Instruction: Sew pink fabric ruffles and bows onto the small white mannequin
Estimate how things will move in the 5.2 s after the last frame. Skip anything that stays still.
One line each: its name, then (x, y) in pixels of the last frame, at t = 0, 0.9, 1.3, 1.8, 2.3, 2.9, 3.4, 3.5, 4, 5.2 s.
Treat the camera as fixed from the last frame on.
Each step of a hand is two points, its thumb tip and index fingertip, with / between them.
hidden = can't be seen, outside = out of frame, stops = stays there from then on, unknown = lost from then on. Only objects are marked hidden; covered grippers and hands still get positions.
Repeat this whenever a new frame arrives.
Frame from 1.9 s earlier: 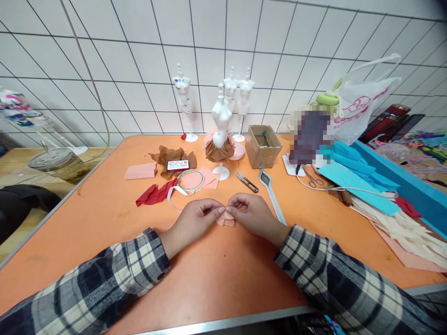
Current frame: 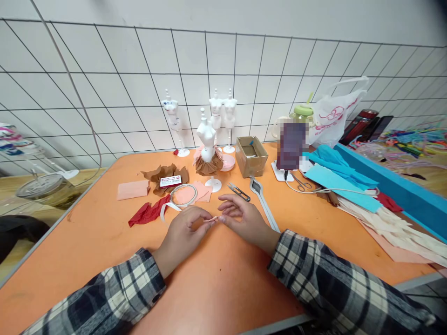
pink pleated fabric piece: (212, 220) (210, 225) (213, 176) (202, 170) (204, 173) (207, 176) stops
left hand: (212, 221)/(210, 222) (209, 223)/(210, 226) (199, 189)/(196, 179) (207, 185)/(211, 190) (207, 187)/(213, 185) (209, 188)/(217, 185) (208, 187)/(215, 181) (208, 187)/(215, 182) (210, 188)/(212, 191) (208, 188)/(212, 191)
right hand: (219, 219)/(217, 203) (216, 227)/(215, 228) (222, 171)/(221, 173) (209, 168)/(211, 161) (214, 169)/(215, 169) (215, 169)/(216, 152) (219, 170)/(217, 150) (221, 170)/(219, 151) (218, 169)/(221, 170) (219, 167)/(221, 171)

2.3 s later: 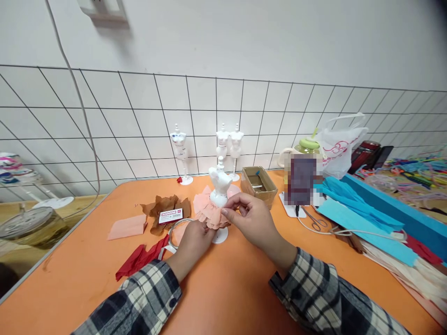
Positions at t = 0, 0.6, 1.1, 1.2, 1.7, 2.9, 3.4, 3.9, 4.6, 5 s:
pink pleated fabric piece: (213, 216) (216, 219) (216, 216) (217, 218) (218, 217) (219, 215) (220, 216) (221, 215) (220, 218) (222, 220)
right hand: (224, 212)/(225, 211) (226, 211)/(227, 191) (230, 212)/(229, 189) (233, 212)/(231, 192) (229, 211)/(232, 212) (230, 208)/(232, 213) (232, 207)/(236, 212) (230, 207)/(226, 198) (234, 211)/(227, 208) (239, 212)/(238, 211)

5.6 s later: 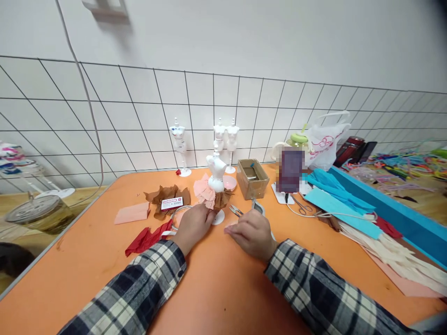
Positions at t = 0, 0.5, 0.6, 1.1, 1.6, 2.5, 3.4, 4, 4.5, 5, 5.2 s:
pink pleated fabric piece: (229, 231) (237, 253) (235, 247) (245, 251) (238, 260) hidden hidden hidden (226, 244) stops
white tape roll: (180, 217) (180, 217) (180, 217) (188, 219) (183, 214) (224, 237) (222, 240) (218, 238) stops
black thread snips: (237, 211) (237, 211) (237, 211) (237, 211) (237, 211) (237, 211) (237, 211) (237, 211) (244, 219) (240, 236) (232, 236)
left hand: (214, 211)/(210, 216) (198, 233)/(187, 238) (192, 233)/(186, 236) (175, 233)/(183, 230) (181, 221)/(183, 220) (221, 250)/(226, 230) (222, 256)/(226, 240) (218, 252)/(227, 238) (216, 247)/(221, 232) stops
right hand: (230, 228)/(231, 231) (242, 262)/(237, 251) (243, 269)/(238, 253) (248, 247)/(240, 242) (236, 255)/(230, 252) (234, 243)/(230, 240) (235, 242)/(234, 245) (242, 230)/(235, 233) (256, 224)/(248, 211) (241, 241)/(241, 241) (237, 238)/(238, 254)

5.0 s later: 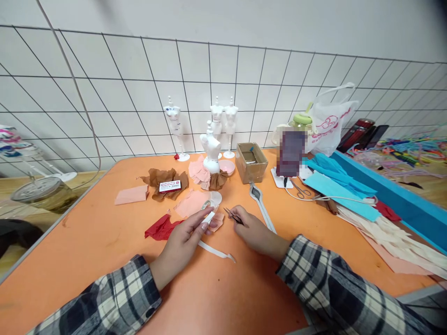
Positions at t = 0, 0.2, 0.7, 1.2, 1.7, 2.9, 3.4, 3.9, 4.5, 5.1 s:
pink pleated fabric piece: (217, 223) (217, 223) (217, 223) (217, 223) (217, 223) (217, 223) (217, 223) (218, 221) (223, 233) (226, 233)
white tape roll: (208, 215) (210, 216) (211, 218) (211, 218) (212, 218) (200, 207) (186, 204) (183, 205) stops
black thread snips: (234, 217) (226, 216) (226, 219) (224, 219) (225, 221) (237, 212) (242, 213) (243, 213) (239, 217) hidden
left hand: (207, 224)/(211, 209) (207, 225)/(213, 211) (210, 227)/(217, 215) (210, 227)/(217, 211) (211, 230)/(214, 209) (197, 222)/(202, 199) (184, 215)/(187, 200) (218, 221)/(206, 221) (219, 230)/(218, 224) (226, 227)/(226, 229)
right hand: (235, 222)/(235, 221) (231, 219)/(231, 233) (231, 219)/(233, 236) (230, 220)/(233, 237) (228, 221)/(230, 237) (236, 213)/(240, 216) (243, 215)/(244, 206) (238, 213)/(238, 214) (240, 210)/(236, 189) (229, 225)/(233, 191)

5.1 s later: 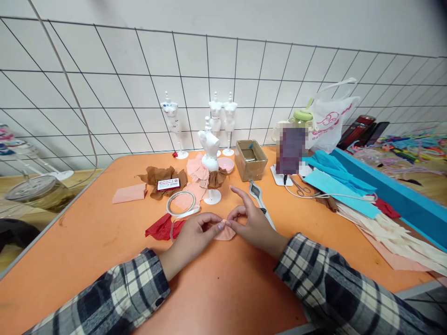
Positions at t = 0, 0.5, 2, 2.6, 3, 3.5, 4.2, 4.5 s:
pink pleated fabric piece: (225, 232) (222, 231) (219, 233) (221, 238) (222, 236) (220, 231) (221, 223) (220, 221)
left hand: (224, 225)/(224, 227) (223, 223)/(222, 227) (220, 225)/(222, 228) (221, 231)/(226, 235) (222, 226)/(225, 231) (223, 223)/(223, 237) (218, 219)/(221, 222) (221, 222)/(221, 220)
right hand: (228, 223)/(232, 189) (225, 220)/(224, 221) (228, 220)/(228, 216) (227, 228)/(225, 229) (229, 226)/(225, 222) (227, 225)/(225, 222) (230, 222)/(228, 205) (224, 221)/(226, 220)

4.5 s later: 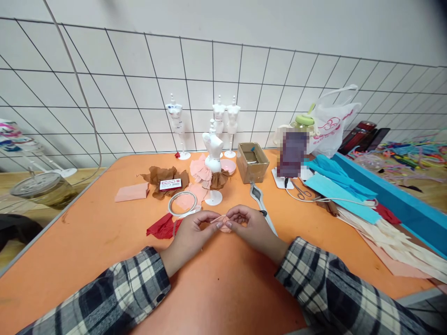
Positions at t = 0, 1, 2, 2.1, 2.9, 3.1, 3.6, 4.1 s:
pink pleated fabric piece: (222, 221) (211, 177) (213, 182) (213, 182) (218, 183) (217, 185) (210, 185) (200, 178)
left hand: (223, 222)/(222, 221) (215, 192)/(215, 196) unknown
right hand: (226, 222)/(227, 221) (219, 175)/(221, 175) (217, 178)/(221, 179) (218, 177)/(221, 178) (224, 177)/(224, 171) (223, 180)/(226, 176) (218, 183)/(221, 172) (241, 205)/(236, 203)

